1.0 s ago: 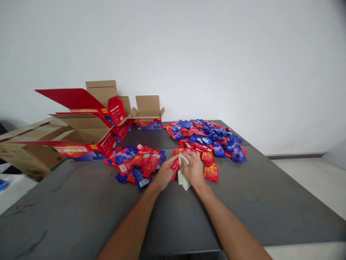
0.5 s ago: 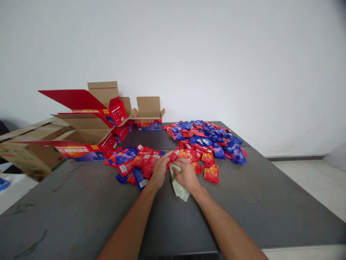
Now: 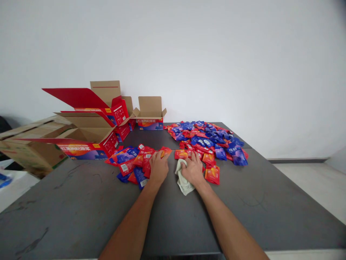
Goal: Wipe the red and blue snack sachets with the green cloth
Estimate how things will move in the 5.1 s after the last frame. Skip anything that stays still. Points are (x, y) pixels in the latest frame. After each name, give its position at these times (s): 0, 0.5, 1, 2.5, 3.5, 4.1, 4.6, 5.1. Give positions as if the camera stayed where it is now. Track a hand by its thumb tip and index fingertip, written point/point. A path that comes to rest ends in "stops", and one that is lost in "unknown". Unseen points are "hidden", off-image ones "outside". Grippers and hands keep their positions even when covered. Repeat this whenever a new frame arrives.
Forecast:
pale green cloth: (183, 181) (185, 182) (183, 179) (181, 179) (181, 179) (177, 183) (187, 171) (180, 183)
red snack sachet: (165, 153) (158, 157) (158, 157) hidden hidden hidden hidden hidden
red snack sachet: (182, 154) (177, 158) (174, 161) (175, 162) (171, 156) (173, 157) (178, 165) (177, 157)
left hand: (166, 160)/(169, 154) (169, 167)/(175, 158) (170, 167)/(176, 158) (174, 172)/(180, 153) (170, 164)/(168, 150) (171, 157)/(172, 151) (175, 175)/(183, 156) (174, 158)/(177, 153)
right hand: (183, 163)/(185, 162) (181, 165)/(180, 164) (183, 162)/(181, 159) (181, 163)/(175, 158) (180, 162)/(178, 158) (174, 166)/(170, 163) (190, 155)/(188, 151) (176, 167)/(170, 163)

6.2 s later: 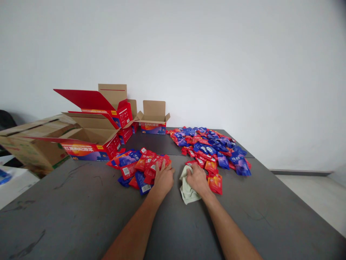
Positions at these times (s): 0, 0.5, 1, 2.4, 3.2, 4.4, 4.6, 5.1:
pale green cloth: (187, 188) (186, 197) (185, 187) (182, 192) (182, 191) (182, 186) (190, 179) (180, 194)
red snack sachet: (190, 165) (182, 166) (179, 162) (181, 161) (179, 163) (180, 162) (182, 169) (183, 160)
left hand: (171, 176)/(176, 171) (173, 173)/(177, 164) (172, 168)/(175, 158) (176, 178)/(183, 158) (176, 172)/(179, 159) (179, 167)/(180, 156) (182, 173)/(185, 162) (176, 164)/(181, 158)
right hand: (190, 170)/(189, 168) (181, 177)/(179, 176) (184, 170)/(183, 167) (178, 174)/(172, 170) (181, 172)/(176, 167) (184, 168)/(180, 163) (195, 162)/(193, 157) (177, 175)/(172, 171)

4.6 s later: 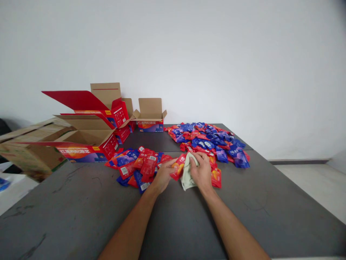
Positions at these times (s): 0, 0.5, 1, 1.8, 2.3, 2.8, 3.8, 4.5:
pale green cloth: (188, 175) (178, 190) (190, 190) (186, 181) (186, 176) (181, 187) stops
red snack sachet: (178, 165) (179, 156) (164, 158) (162, 160) stops
red snack sachet: (197, 171) (197, 171) (184, 166) (182, 161) (177, 161) (170, 157) (177, 162) (176, 158)
left hand: (179, 170)/(182, 158) (173, 160)/(178, 155) (167, 165)/(169, 157) (178, 168)/(181, 163) (183, 168)/(183, 161) (174, 160)/(174, 157) (179, 177)/(182, 158) (177, 170)/(178, 156)
right hand: (192, 157)/(190, 153) (175, 172)/(169, 168) (189, 170)/(188, 166) (187, 163)/(188, 161) (186, 158)/(187, 158) (179, 167)/(178, 164) stops

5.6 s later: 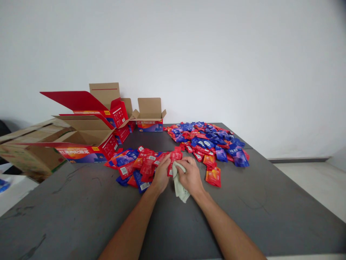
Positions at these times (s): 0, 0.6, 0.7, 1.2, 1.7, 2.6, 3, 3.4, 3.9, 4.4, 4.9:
pale green cloth: (180, 184) (179, 189) (180, 190) (186, 190) (194, 178) (194, 178) (194, 178) (194, 178) (194, 178) (194, 178) (192, 195)
small heap of red and blue sachets: (137, 167) (137, 167) (137, 167) (137, 167) (135, 166) (131, 158) (129, 155) (130, 155) (128, 154) (130, 159) (130, 159)
left hand: (172, 160)/(175, 154) (175, 162)/(177, 156) (175, 162)/(178, 156) (173, 164)/(171, 155) (164, 174)/(160, 159) (139, 173)/(142, 152) (139, 162)/(141, 148) (140, 155)/(139, 144) (137, 153)/(136, 143) (158, 160)/(157, 149) (183, 166)/(181, 157)
right hand: (179, 166)/(175, 161) (177, 169)/(172, 166) (176, 171)/(171, 169) (185, 166)/(182, 161) (165, 182)/(164, 164) (150, 167)/(151, 151) (147, 154)/(145, 144) (145, 152)/(146, 142) (145, 148)/(144, 142) (160, 161)/(160, 155) (185, 180)/(189, 165)

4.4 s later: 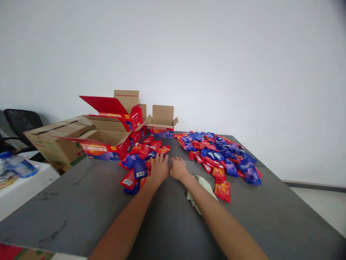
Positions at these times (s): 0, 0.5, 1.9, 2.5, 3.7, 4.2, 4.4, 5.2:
pale green cloth: (202, 191) (200, 205) (216, 184) (205, 195) (186, 190) (190, 184) (188, 188) (184, 190)
blue snack sachet: hidden hidden (206, 156) (187, 170) (180, 164) (183, 168) (182, 168) (183, 165)
left hand: (168, 166)/(168, 155) (192, 175)/(191, 166) (199, 172)/(203, 162) (181, 183)/(186, 181) (177, 178)/(180, 171) (182, 181)/(186, 165) (181, 181)/(186, 165) (177, 179)/(183, 161)
right hand: (170, 167)/(170, 161) (194, 189)/(198, 174) (206, 172)/(204, 167) (199, 183)/(194, 182) (184, 174)/(182, 172) (188, 171)/(185, 165) (186, 173)/(181, 170) (182, 176)/(177, 173)

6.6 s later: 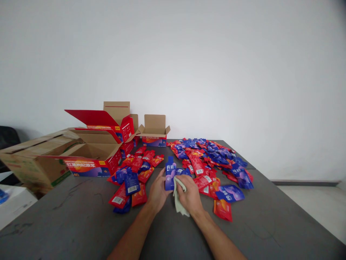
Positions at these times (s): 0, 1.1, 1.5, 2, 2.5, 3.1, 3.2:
pale green cloth: (180, 199) (184, 194) (182, 203) (185, 202) (185, 204) stops
blue snack sachet: (170, 176) (175, 186) (167, 173) (152, 179) stops
blue snack sachet: (183, 173) (183, 173) (183, 173) (183, 173) (181, 177) (173, 178) (175, 178)
left hand: (170, 177)/(170, 166) (177, 184)/(179, 175) (167, 177)/(166, 168) (167, 183)/(169, 175) (176, 188)/(177, 179) (172, 184)/(172, 176) (172, 183)/(173, 176)
right hand: (179, 184)/(174, 178) (184, 177)/(182, 173) (180, 185)/(176, 181) (184, 184)/(183, 180) (183, 186)/(181, 183) (179, 190)/(174, 185) (180, 188)/(176, 183)

